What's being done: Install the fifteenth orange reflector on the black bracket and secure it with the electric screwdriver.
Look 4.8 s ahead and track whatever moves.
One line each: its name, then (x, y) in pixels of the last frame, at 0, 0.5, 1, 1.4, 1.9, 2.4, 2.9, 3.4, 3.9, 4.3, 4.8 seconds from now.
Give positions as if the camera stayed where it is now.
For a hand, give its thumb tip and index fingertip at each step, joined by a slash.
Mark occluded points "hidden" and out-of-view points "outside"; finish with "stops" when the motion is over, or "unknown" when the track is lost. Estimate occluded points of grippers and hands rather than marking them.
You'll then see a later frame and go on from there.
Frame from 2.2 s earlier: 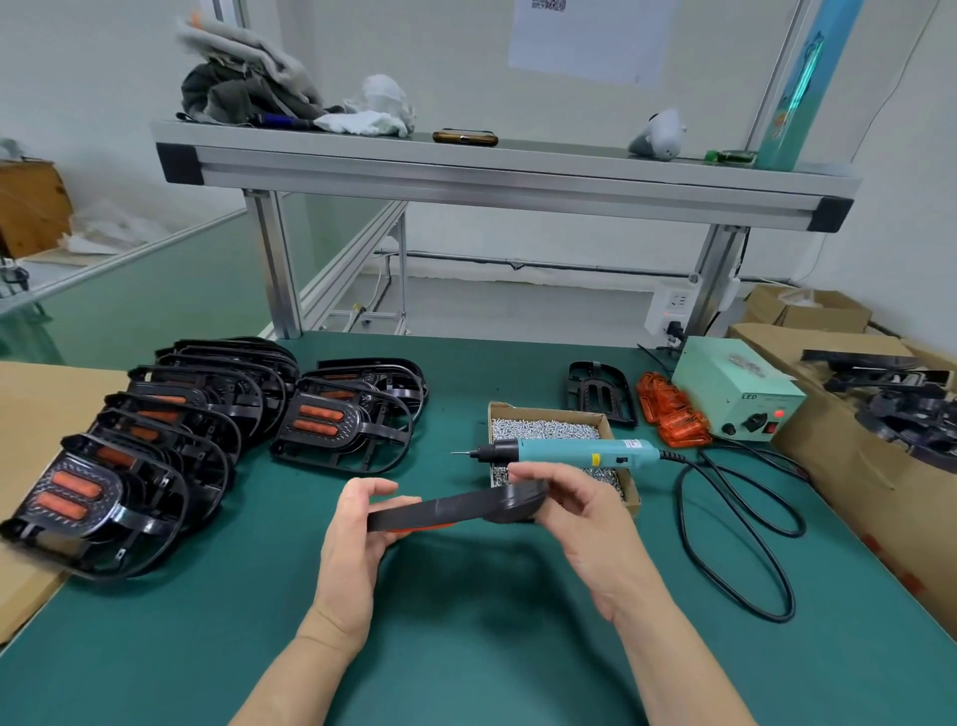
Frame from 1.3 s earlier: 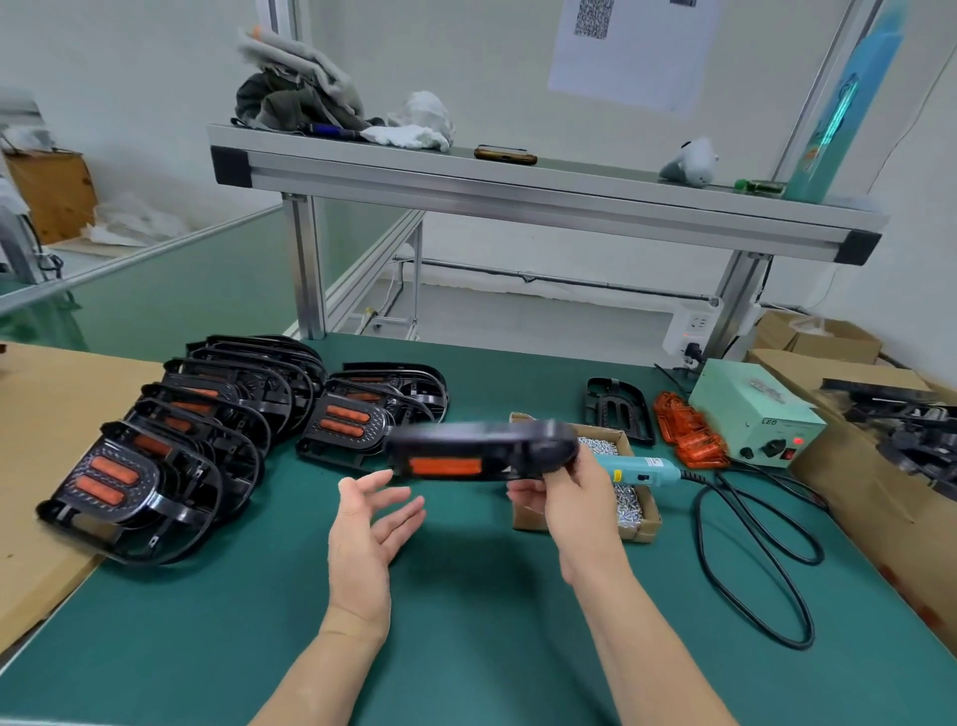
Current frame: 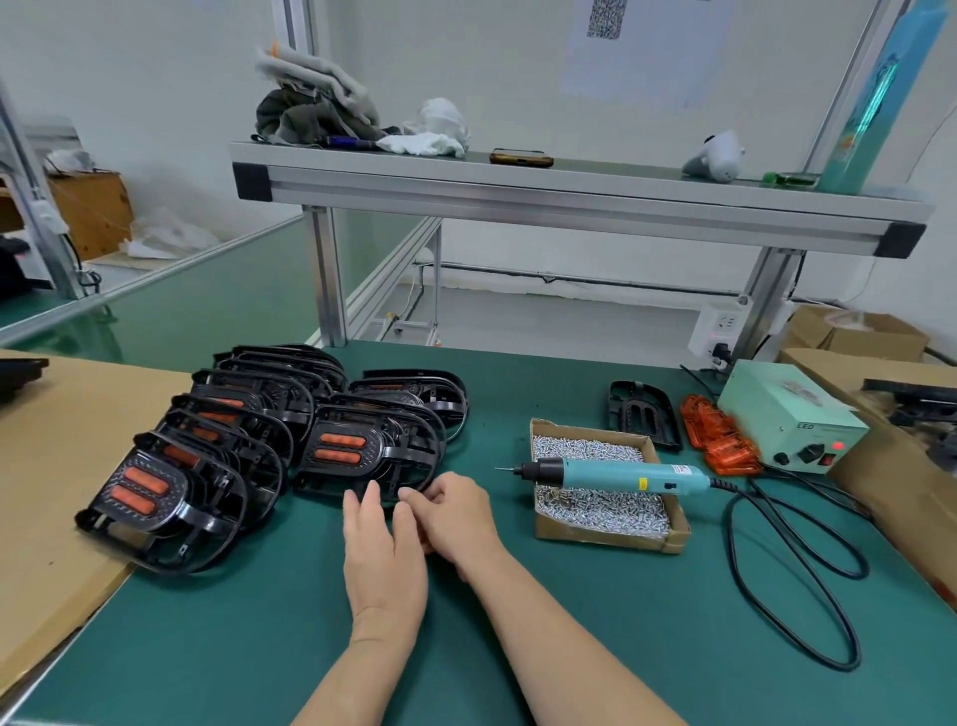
black plastic bracket: (643, 413) (643, 413) (643, 413) (643, 413) (640, 406) (659, 374) (582, 409) (488, 478) (489, 484) (492, 497) (541, 530)
left hand: (396, 503)/(369, 476) (404, 512)/(403, 497) (418, 510)/(427, 548) (425, 510)/(432, 552) (430, 510)/(431, 552) (432, 510)/(428, 554) (454, 509)/(463, 526) (446, 487)/(493, 493) (447, 491)/(502, 514) (434, 484)/(499, 518) (497, 576)/(504, 512)
right hand: (403, 485)/(420, 506) (440, 506)/(418, 502) (584, 420)/(568, 407) (667, 423)/(650, 415) (662, 443)/(649, 429) (666, 409)/(671, 397) (577, 484)/(579, 466) (490, 564)/(489, 543) (482, 568)/(483, 547) (525, 538)/(525, 518) (654, 509)/(643, 463)

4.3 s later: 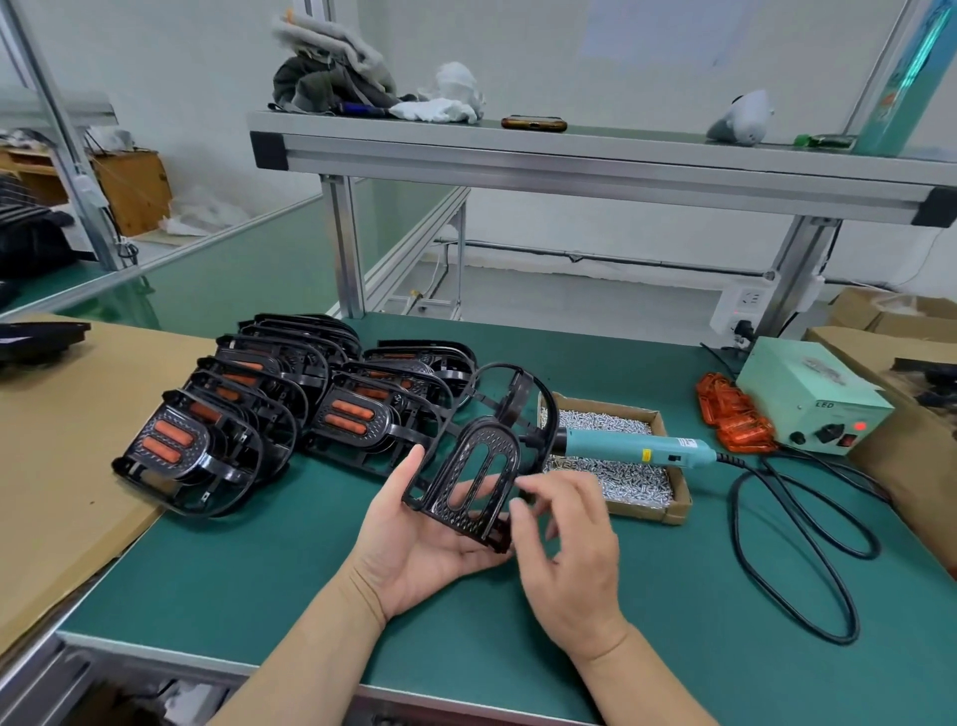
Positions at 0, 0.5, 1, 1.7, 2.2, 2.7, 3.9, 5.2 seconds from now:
black plastic bracket: (487, 457) (536, 493) (548, 560) (563, 546) (532, 563) stops
orange reflector: (742, 425) (742, 425) (742, 425) (742, 425) (742, 425) (726, 411) (604, 439) (505, 518)
left hand: (434, 443)/(498, 481) (489, 530)/(502, 473) (517, 610)/(522, 488) (509, 557)/(495, 474) (499, 537)/(487, 473) (498, 531)/(487, 474) (496, 527)/(488, 473) (496, 536)/(491, 495)
right hand: (520, 498)/(522, 479) (648, 475)/(644, 432) (597, 490)/(586, 482) (671, 433)/(661, 423) (735, 434)/(726, 406) (733, 424)/(725, 412) (609, 462)/(597, 443) (528, 530)/(512, 487)

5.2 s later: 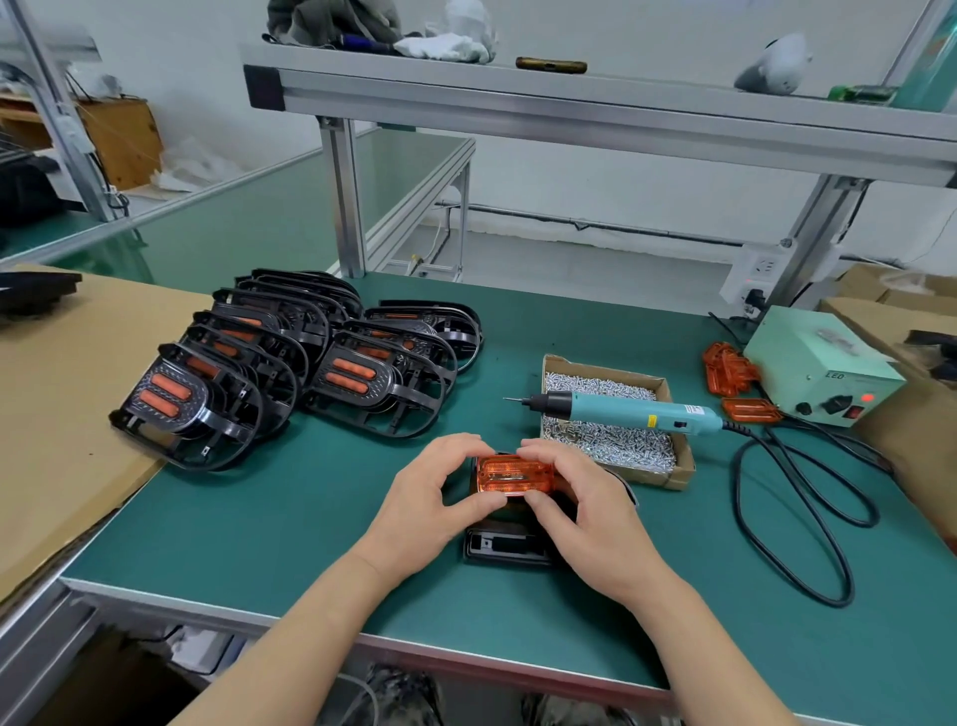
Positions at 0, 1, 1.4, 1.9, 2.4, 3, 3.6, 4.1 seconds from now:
orange reflector: (514, 475) (495, 447) (508, 463) (515, 468) (516, 475) (507, 495) (513, 504) (524, 506)
left hand: (498, 496)/(494, 456) (503, 492)/(479, 447) (489, 483)/(483, 413) (500, 493)/(496, 446) (501, 501)/(503, 445) (465, 475)/(479, 477) (482, 494)/(492, 497) (519, 521)/(527, 496)
right hand: (531, 491)/(517, 449) (506, 461)/(504, 444) (523, 445)/(515, 442) (571, 426)/(548, 433) (549, 479)/(545, 469) (532, 488)/(533, 488) (543, 489)/(537, 492) (554, 460)/(561, 449)

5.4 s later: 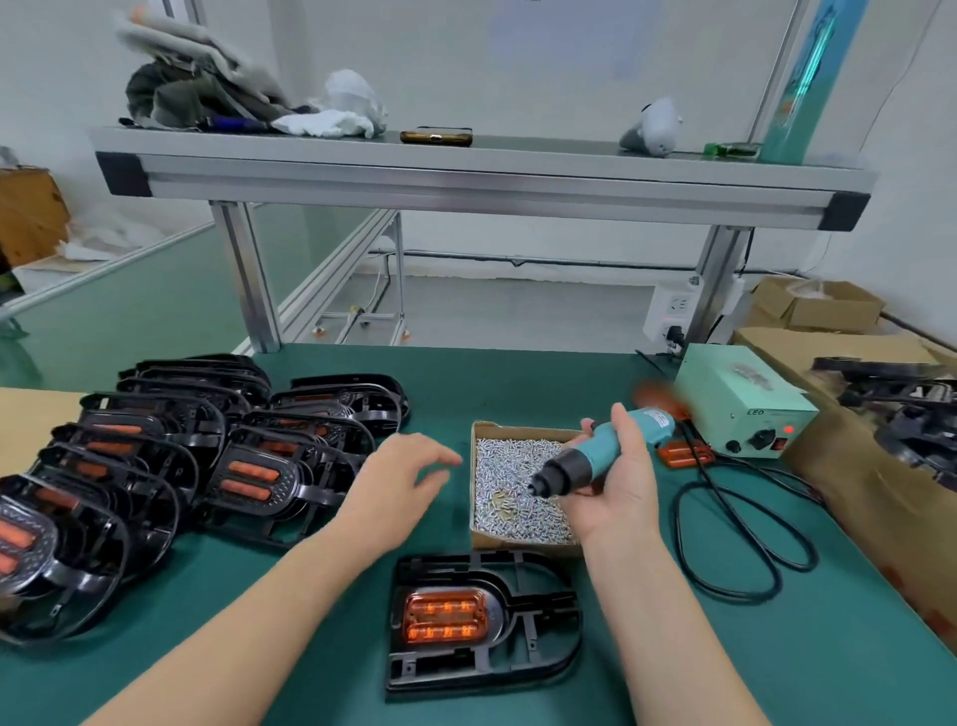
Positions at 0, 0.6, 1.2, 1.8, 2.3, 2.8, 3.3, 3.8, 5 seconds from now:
teal electric screwdriver: (601, 451) (606, 462) (603, 469) (556, 495) (549, 511) (539, 503) (552, 492) (561, 490) (533, 460)
small metal screw: hidden hidden hidden hidden (441, 622) (425, 618) (433, 588) (433, 585) hidden
left hand: (442, 470)/(459, 456) (520, 496)/(521, 498) (513, 485)/(515, 491) (456, 613)/(457, 630) (430, 634)/(432, 651) (416, 608)/(414, 616) (414, 580)/(420, 581) (436, 576)/(434, 567) (463, 669)/(443, 550)
right hand: (601, 402)/(591, 421) (599, 405)/(588, 426) (596, 410)/(586, 431) (549, 434)/(543, 455) (539, 448)/(537, 469) (529, 452)/(526, 470) (542, 445)/(543, 459) (555, 438)/(558, 456) (488, 441)/(499, 459)

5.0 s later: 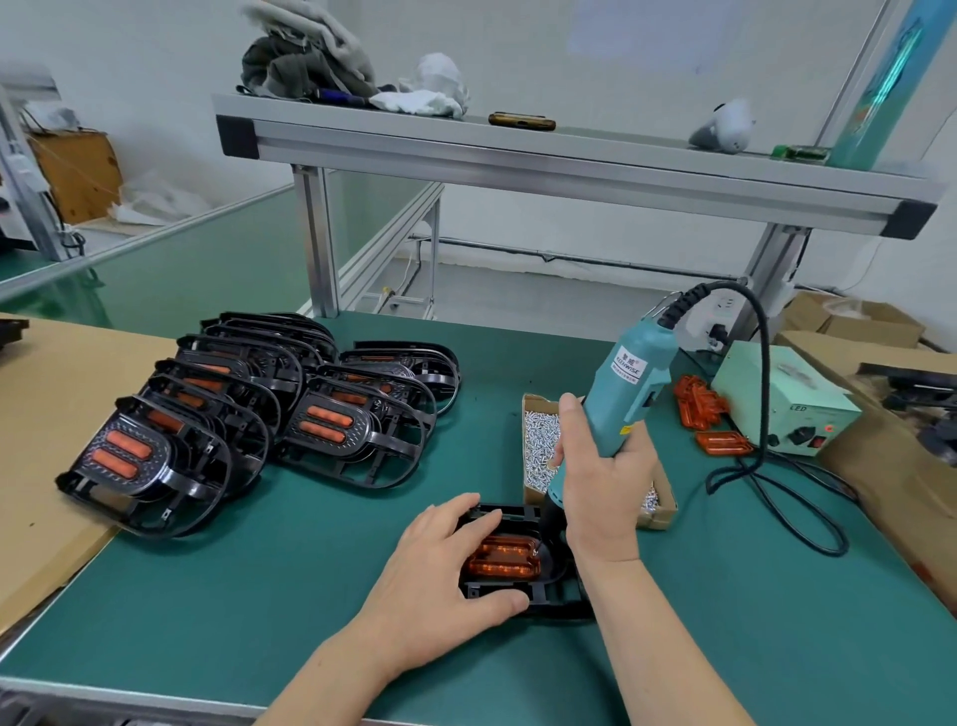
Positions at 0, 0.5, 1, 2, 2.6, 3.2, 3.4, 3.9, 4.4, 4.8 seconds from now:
teal electric screwdriver: (610, 413) (612, 413) (609, 413) (661, 414) (625, 445) stops
left hand: (523, 597)/(500, 500) (523, 597)/(501, 500) (526, 598)/(502, 500) (527, 604)/(506, 502) (531, 596)/(508, 496) (532, 549)/(516, 482) (502, 470)/(512, 445) (546, 462)/(559, 455) (546, 465)/(554, 471) (546, 456)/(557, 465)
right hand: (567, 396)/(574, 413) (566, 399)/(573, 415) (560, 405)/(569, 416) (631, 375)/(627, 391) (650, 420)/(630, 418) (638, 423)/(618, 418) stops

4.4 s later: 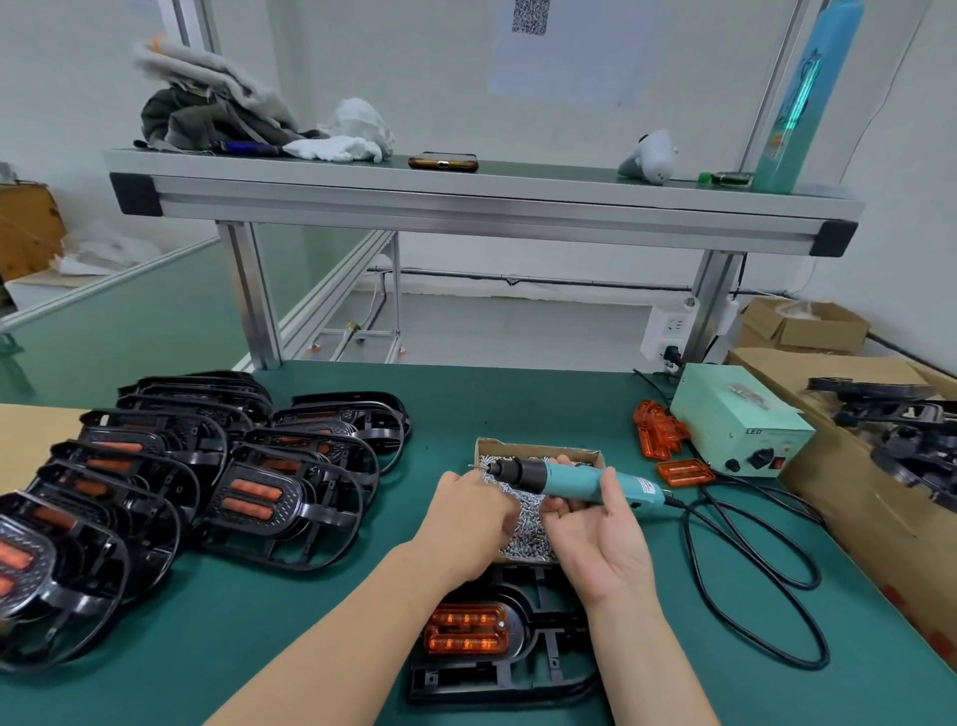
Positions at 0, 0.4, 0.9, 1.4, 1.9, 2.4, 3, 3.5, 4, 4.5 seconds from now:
teal electric screwdriver: (577, 482) (578, 483) (578, 484) (577, 483) (559, 481) (531, 502) (531, 508) stops
left hand: (500, 519)/(509, 525) (500, 509)/(513, 516) (509, 513)/(518, 519) (465, 531)/(473, 530) (402, 586)/(410, 572) (401, 577)/(401, 567) (399, 573)/(407, 565) (398, 574)/(404, 574) stops
right hand: (597, 463)/(577, 457) (596, 464)/(573, 458) (597, 464)/(573, 459) (595, 463)/(568, 460) (569, 454)/(553, 451) (534, 473)/(526, 469) (535, 482)/(527, 473) stops

